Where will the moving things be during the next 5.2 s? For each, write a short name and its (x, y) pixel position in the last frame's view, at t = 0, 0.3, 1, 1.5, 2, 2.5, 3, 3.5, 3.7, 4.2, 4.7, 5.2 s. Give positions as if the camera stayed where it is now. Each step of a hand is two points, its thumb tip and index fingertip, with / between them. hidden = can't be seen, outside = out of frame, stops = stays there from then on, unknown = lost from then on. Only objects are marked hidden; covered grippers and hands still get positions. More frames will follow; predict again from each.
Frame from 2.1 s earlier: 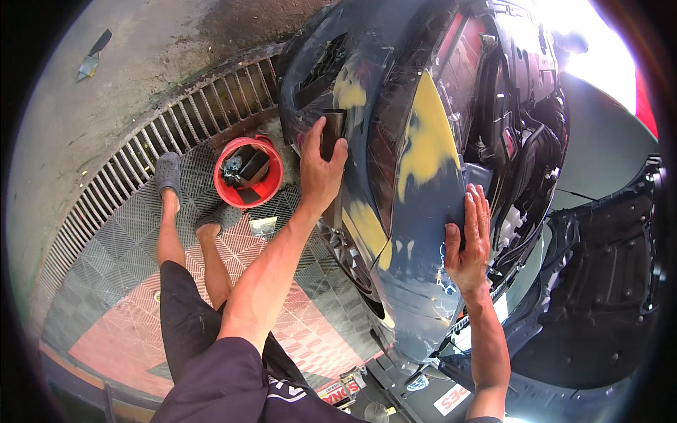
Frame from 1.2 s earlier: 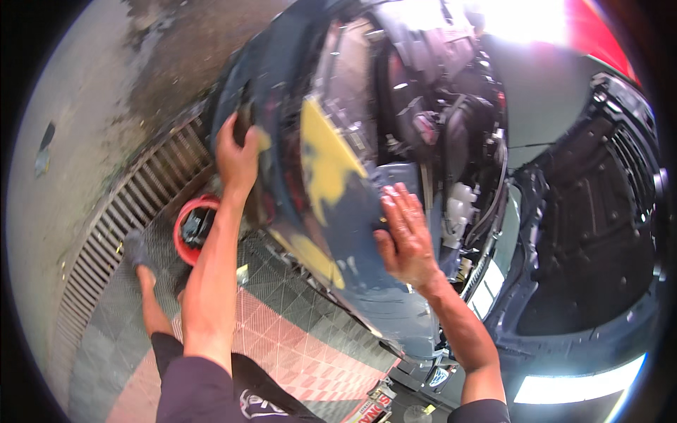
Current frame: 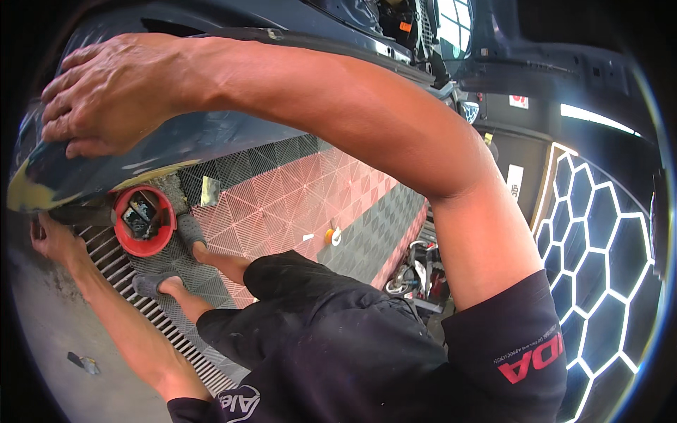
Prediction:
long black sanding block: (72, 217) (67, 217) (61, 216) (95, 206) (70, 207) (82, 212) (52, 205) (83, 207) (53, 209) (75, 199) (51, 206) (64, 206)
left hand: (43, 206)/(38, 213) (39, 207)/(37, 211) (34, 205)/(34, 211) (58, 205)/(49, 220) (43, 197)/(32, 210) (60, 196)/(42, 206) unknown
right hand: (70, 155)/(47, 133) (64, 158)/(41, 136) (64, 152)/(40, 132) (93, 141)/(54, 124) (110, 123)/(70, 109) (111, 122)/(69, 110) (97, 137)/(60, 120) (102, 140)/(70, 116) (103, 135)/(67, 118) (119, 117)/(80, 103) (119, 100)/(73, 98) (121, 95)/(78, 91)

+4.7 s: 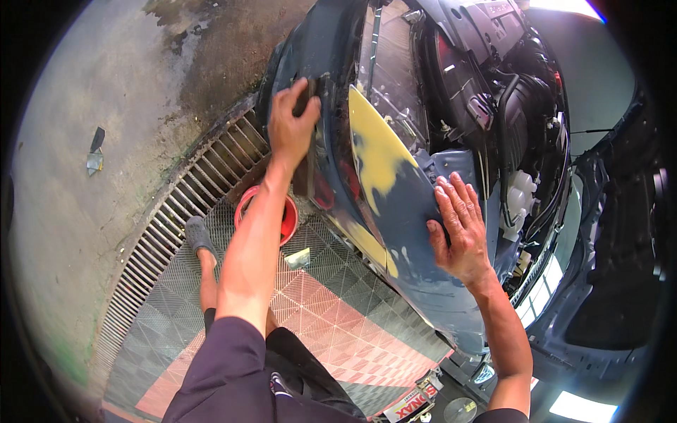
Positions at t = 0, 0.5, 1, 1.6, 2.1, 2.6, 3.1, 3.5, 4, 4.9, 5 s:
long black sanding block: (301, 137) (305, 157) (325, 190) (305, 155) (307, 182) (306, 180) (297, 156) (293, 157) (230, 282) (213, 230) (216, 230)
left hand: (316, 102)/(304, 82) (315, 130)/(302, 108) (311, 142)/(291, 131) (318, 126)/(302, 106) (332, 166)/(326, 142) (323, 160)/(306, 142) (314, 138)/(299, 117) (304, 132)/(293, 110) (238, 257)/(235, 249) (232, 222)/(234, 205) (234, 223)/(237, 206)
right hand: (434, 221)/(436, 187) (436, 220)/(438, 187) (441, 219)/(443, 187) (440, 218)/(441, 186) (444, 221)/(446, 190) (446, 221)/(449, 188) (445, 222)/(448, 190) (438, 217)/(440, 186) (387, 246)/(390, 237) (281, 199)/(277, 198) (283, 198)/(282, 198)

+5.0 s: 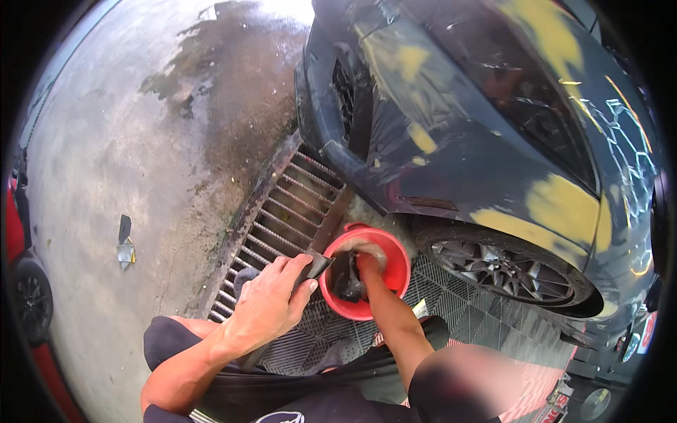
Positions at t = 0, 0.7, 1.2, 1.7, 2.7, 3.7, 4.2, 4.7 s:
long black sanding block: (284, 305) (287, 259) (316, 163) (410, 178) (388, 119) (398, 158) (384, 183) (386, 123)
left hand: (309, 285)/(305, 258) (288, 219)/(282, 196) (297, 114)/(292, 105) (431, 161)/(396, 134) (422, 115)/(393, 82) (417, 164)/(407, 140) (408, 175)/(399, 155) (424, 134)/(397, 98)
right hand: (355, 249)/(352, 250) (344, 243)/(349, 239) (376, 229)/(375, 246) (467, 139)/(458, 126) (487, 138)/(468, 119) (490, 139)/(470, 120) (486, 132)/(462, 116) (503, 108)/(477, 95)

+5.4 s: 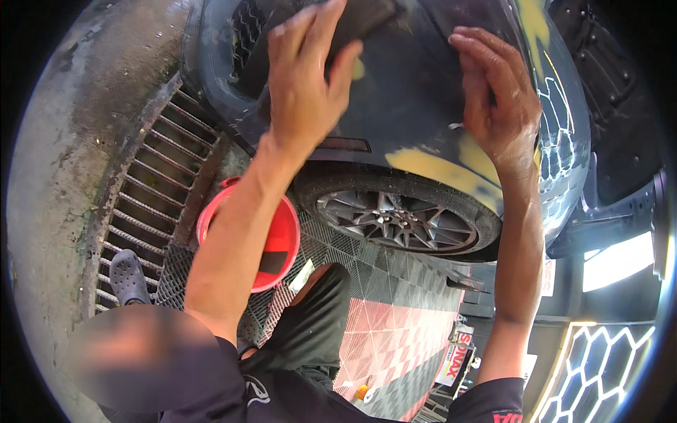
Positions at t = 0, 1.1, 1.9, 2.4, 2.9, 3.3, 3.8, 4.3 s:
long black sanding block: (323, 44) (302, 113) (328, 65) (330, 83) (331, 77) (318, 75) (308, 153) (341, 130)
left hand: (353, 56)/(346, 10) (324, 115)/(311, 75) (353, 68)/(347, 21) (351, 94)/(344, 51) (346, 75)/(340, 32) (341, 77)/(313, 37) (292, 113)/(256, 117) (315, 95)/(273, 94)

